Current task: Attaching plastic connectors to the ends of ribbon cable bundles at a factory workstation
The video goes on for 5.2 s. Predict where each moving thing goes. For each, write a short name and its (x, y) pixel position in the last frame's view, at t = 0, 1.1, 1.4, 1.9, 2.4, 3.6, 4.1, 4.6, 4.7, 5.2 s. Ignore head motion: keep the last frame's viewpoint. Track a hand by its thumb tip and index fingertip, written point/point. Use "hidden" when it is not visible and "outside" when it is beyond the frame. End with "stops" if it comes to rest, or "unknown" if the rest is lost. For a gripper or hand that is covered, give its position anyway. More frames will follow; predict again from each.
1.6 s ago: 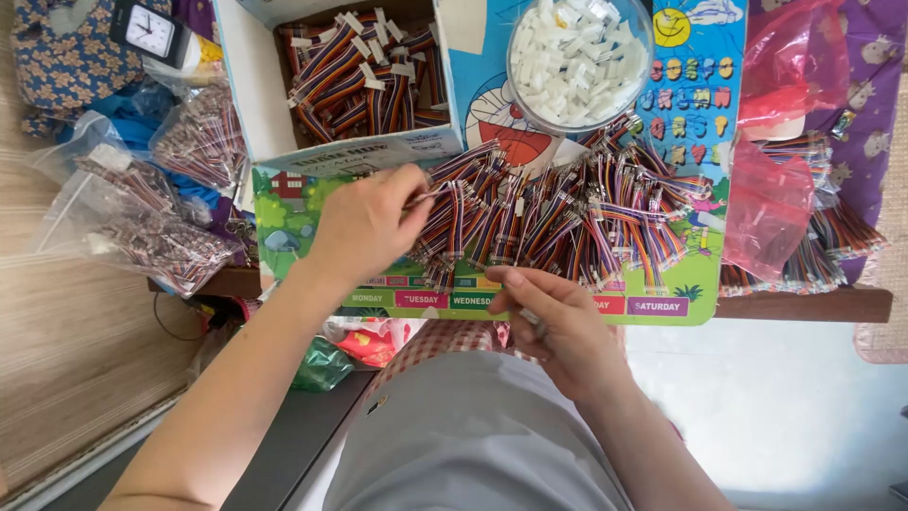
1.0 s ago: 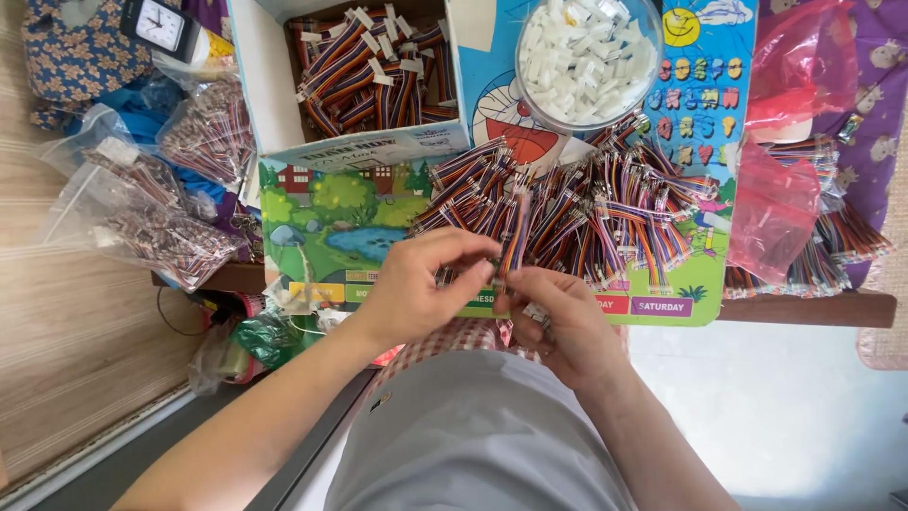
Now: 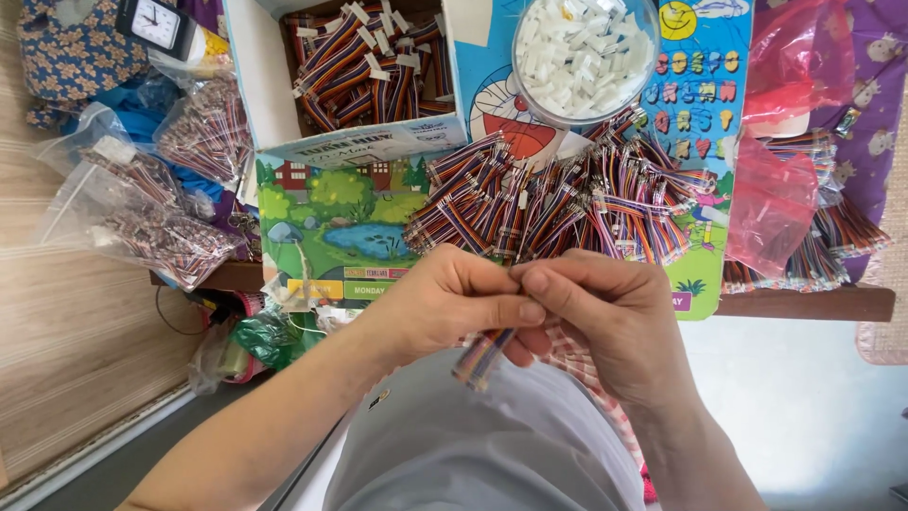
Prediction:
multicolored ribbon cable: (490, 341) (504, 311) (499, 309) (501, 317) (500, 314) (494, 290) (496, 289) (491, 286) stops
handful of white plastic connectors: hidden (571, 324) (570, 329) (582, 315) hidden (579, 308) (574, 306) (563, 304) (566, 308) (562, 313)
white plastic connector: hidden (540, 284) (532, 296) (530, 312) (533, 315) (533, 292) (528, 288) (519, 288) (519, 292) (512, 297)
left hand: (539, 314)/(547, 321) (518, 322)/(525, 328) (518, 322)/(526, 324) (525, 340)/(534, 344) (511, 328)/(518, 337) (512, 299)/(491, 330) (510, 299)/(511, 332) (506, 299)/(502, 321) (503, 295)/(483, 317) (503, 294)/(455, 298)
right hand: (530, 280)/(515, 277) (550, 276)/(535, 264) (530, 303)/(518, 271) (536, 327)/(526, 305) (545, 328)/(530, 303) (539, 299)/(533, 288) (529, 299)/(529, 285) (521, 299)/(520, 288) (519, 302)/(519, 290) (509, 308)/(511, 294)

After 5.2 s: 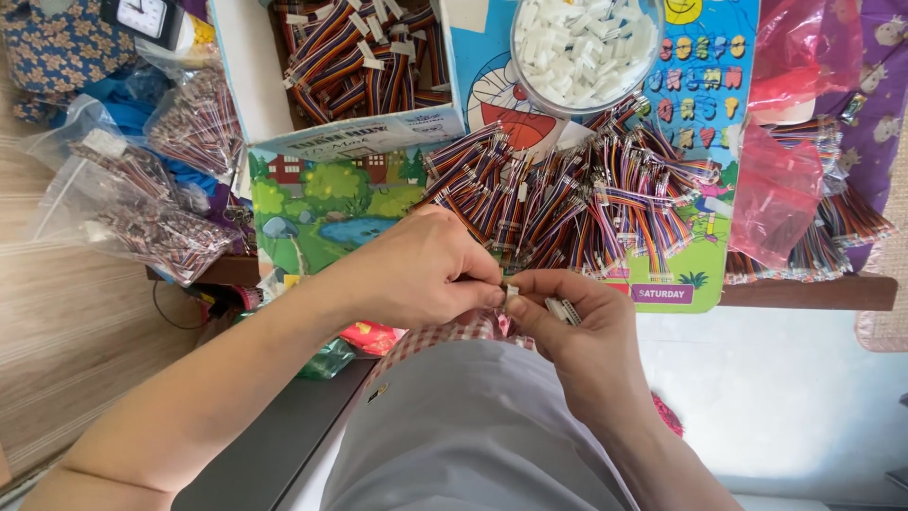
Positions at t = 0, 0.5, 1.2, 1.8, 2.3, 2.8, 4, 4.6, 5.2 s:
multicolored ribbon cable: (485, 285) (488, 280) (393, 156) (301, 36) stops
multicolored ribbon cable: hidden hidden hidden (465, 228) (503, 228) (500, 267) (509, 299) (501, 317) (497, 316)
handful of white plastic connectors: (562, 309) (568, 306) (573, 303) hidden hidden hidden (569, 293) (582, 335) (586, 328)
white plastic connector: hidden hidden hidden hidden hidden hidden (536, 282) (540, 309) (537, 319)
left hand: (501, 291)/(452, 295) (503, 286)/(480, 301) (404, 104)/(398, 79) (440, 221)/(439, 208) (481, 255)/(499, 221) (518, 249)/(535, 258) (529, 319)/(531, 324) (516, 332)/(506, 348) (515, 336)/(503, 351)
right hand: (507, 305)/(509, 290) (522, 294)/(519, 280) (571, 250)/(546, 254) (500, 268)/(502, 245) (498, 273)/(489, 276) (549, 265)/(528, 251) (537, 295)/(525, 269) (552, 315)/(533, 296) (549, 330)/(535, 304)

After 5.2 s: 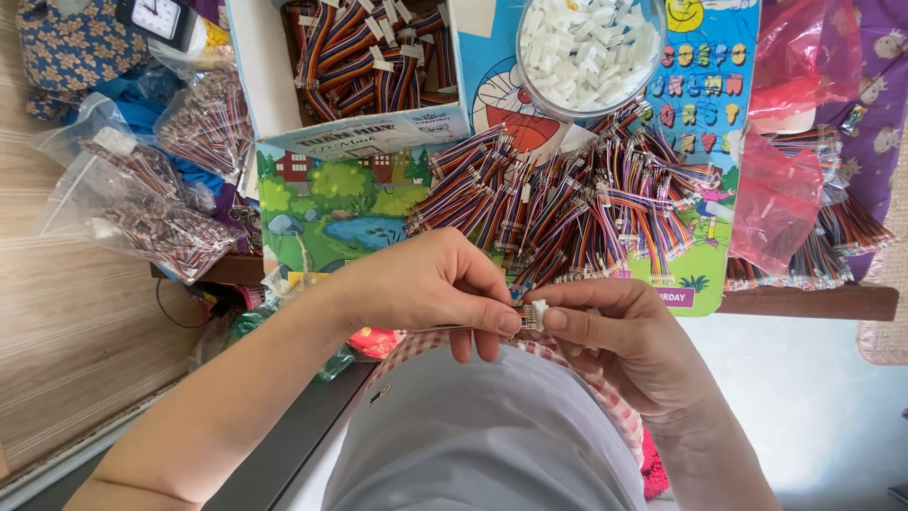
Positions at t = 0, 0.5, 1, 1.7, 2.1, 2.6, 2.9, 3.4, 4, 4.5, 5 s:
multicolored ribbon cable: (499, 312) (499, 305) (494, 292) (484, 286) (343, 30) (339, 40) stops
multicolored ribbon cable: hidden hidden hidden hidden hidden (460, 152) (452, 154) (489, 190) (510, 196) (521, 271) (516, 269)
handful of white plastic connectors: (587, 323) (590, 318) (587, 317) (569, 310) (582, 297) (579, 287) (573, 287) (513, 251) hidden hidden hidden
white plastic connector: (539, 314) (533, 311) (525, 298) (515, 288) (366, 7) hidden hidden hidden hidden hidden hidden
left hand: (517, 327)/(505, 343) (517, 325)/(504, 334) (523, 312)/(502, 325) (493, 287)/(449, 295) (351, 28)/(359, 66) (442, 182)/(432, 168) (431, 172)/(428, 182) (487, 235)/(488, 228) (538, 238)/(551, 217) (555, 262)/(574, 265) (550, 259)/(558, 266)
right hand: (551, 324)/(537, 299) (544, 319)/(531, 305) (521, 311)/(523, 300) (513, 299)/(515, 284) (566, 245)/(545, 251) (586, 257)/(568, 244) (576, 231)/(553, 264) (487, 209)/(483, 227) (515, 258)/(508, 259) (580, 235)/(555, 230) (584, 225)/(538, 219)

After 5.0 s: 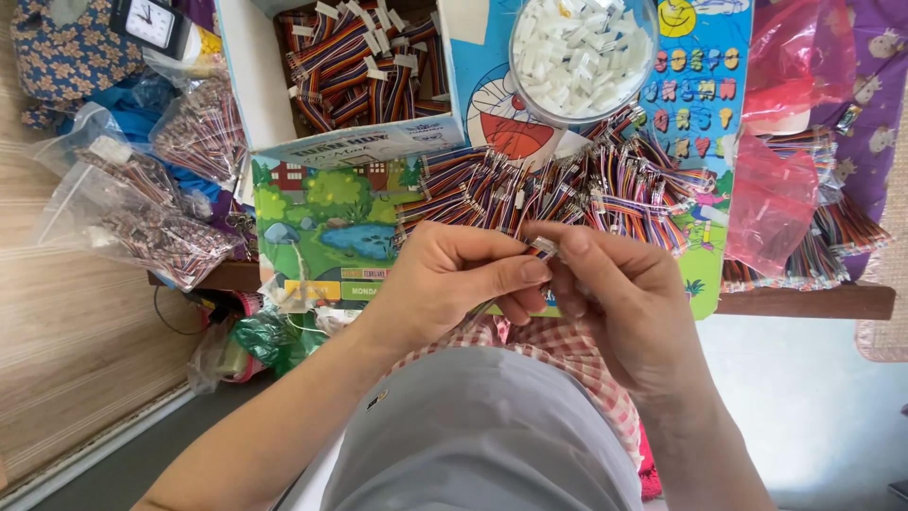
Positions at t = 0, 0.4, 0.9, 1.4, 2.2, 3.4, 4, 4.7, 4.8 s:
multicolored ribbon cable: (508, 281) (509, 299) (517, 322) (512, 318) (493, 303) (485, 291) (322, 40) (320, 52) (320, 52)
multicolored ribbon cable: hidden hidden hidden hidden hidden hidden hidden (437, 200) (459, 198)
handful of white plastic connectors: hidden hidden hidden (608, 316) (590, 327) (577, 314) (599, 291) (529, 304) (502, 304)
white plastic connector: hidden (559, 282) (559, 310) (553, 317) (528, 314) (520, 294) (335, 10) hidden hidden
left hand: (540, 272)/(549, 278) (532, 317)/(540, 325) (532, 337)/(523, 353) (530, 333)/(515, 354) (513, 323)/(496, 341) (504, 296)/(457, 313) (313, 16)/(314, 69) (405, 216)/(398, 220) (439, 229)/(426, 233)
right hand: (574, 237)/(529, 229) (564, 294)/(555, 273) (573, 317)/(553, 294) (569, 325)/(550, 301) (526, 326)/(526, 304) (520, 303)/(521, 285) (588, 243)/(564, 235) (513, 264)/(493, 261) (484, 256)/(461, 265)

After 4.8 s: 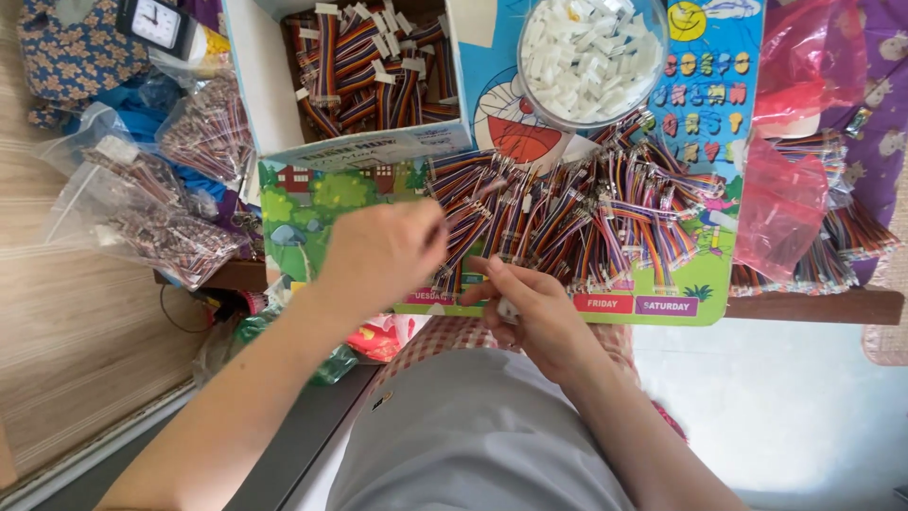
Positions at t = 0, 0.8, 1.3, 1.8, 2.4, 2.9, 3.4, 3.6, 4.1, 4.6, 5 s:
multicolored ribbon cable: (465, 203) (503, 272) (519, 302) (512, 330) (510, 338) (515, 352) (513, 373) (510, 349) (514, 353) (515, 343) (501, 332)
handful of white plastic connectors: (508, 309) hidden hidden (574, 336) hidden hidden (576, 345) (580, 342) (589, 346) (592, 343) (582, 341)
white plastic connector: hidden hidden hidden (542, 312) (539, 330) (543, 343) (538, 352) (548, 347) (555, 354) (547, 348) (534, 335)
left hand: (445, 234)/(432, 238) (530, 257)/(554, 261) (550, 300)/(556, 306) (530, 345)/(536, 356) (529, 356)/(544, 355) (535, 372)/(532, 382) (532, 398)/(539, 402) (528, 371)/(524, 382) (537, 367)/(529, 382) (531, 366)/(517, 377) (524, 352)/(504, 371)
right hand: (490, 261)/(467, 269) (567, 289)/(549, 277) (575, 267)/(539, 271) (559, 296)/(543, 299) (551, 343)/(528, 323) (553, 337)/(521, 329) (547, 373)/(530, 351) (559, 367)/(545, 339) (567, 359)/(548, 340) (557, 354)/(541, 340) (534, 343)/(527, 332)

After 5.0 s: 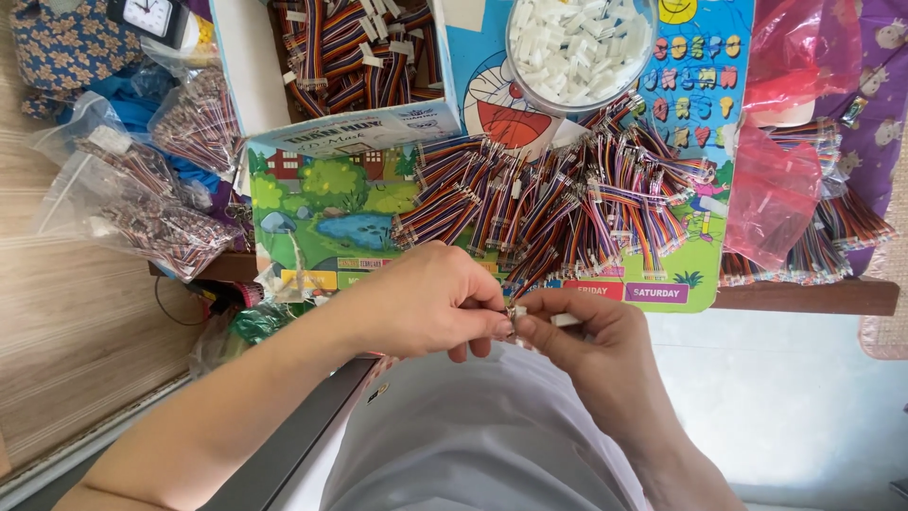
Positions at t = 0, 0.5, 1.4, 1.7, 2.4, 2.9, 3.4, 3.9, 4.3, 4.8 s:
multicolored ribbon cable: (485, 312) (483, 304) (360, 100) (309, 18) stops
multicolored ribbon cable: hidden hidden (431, 260) (436, 256) (470, 233) (468, 282) (472, 266) (488, 315) (485, 319) (481, 319)
handful of white plastic connectors: (566, 321) (564, 314) (576, 322) (567, 321) hidden hidden (535, 291) hidden hidden hidden
white plastic connector: hidden hidden hidden hidden hidden hidden (528, 268) (514, 302) (517, 311) (526, 321)
left hand: (506, 330)/(487, 349) (494, 319)/(486, 344) (326, 38)/outside (442, 258)/(433, 250) (485, 273)/(494, 262) (501, 269)/(518, 273) (495, 264)/(509, 269) (507, 329)/(511, 341) (506, 332)/(511, 343) (499, 337)/(490, 349)
right hand: (518, 323)/(512, 313) (517, 320)/(516, 303) (565, 265)/(539, 253) (553, 273)/(539, 257) (477, 285)/(464, 283) (536, 256)/(513, 249) (538, 269)/(514, 233) (525, 288)/(504, 251) (528, 326)/(508, 317) (534, 330)/(519, 311)

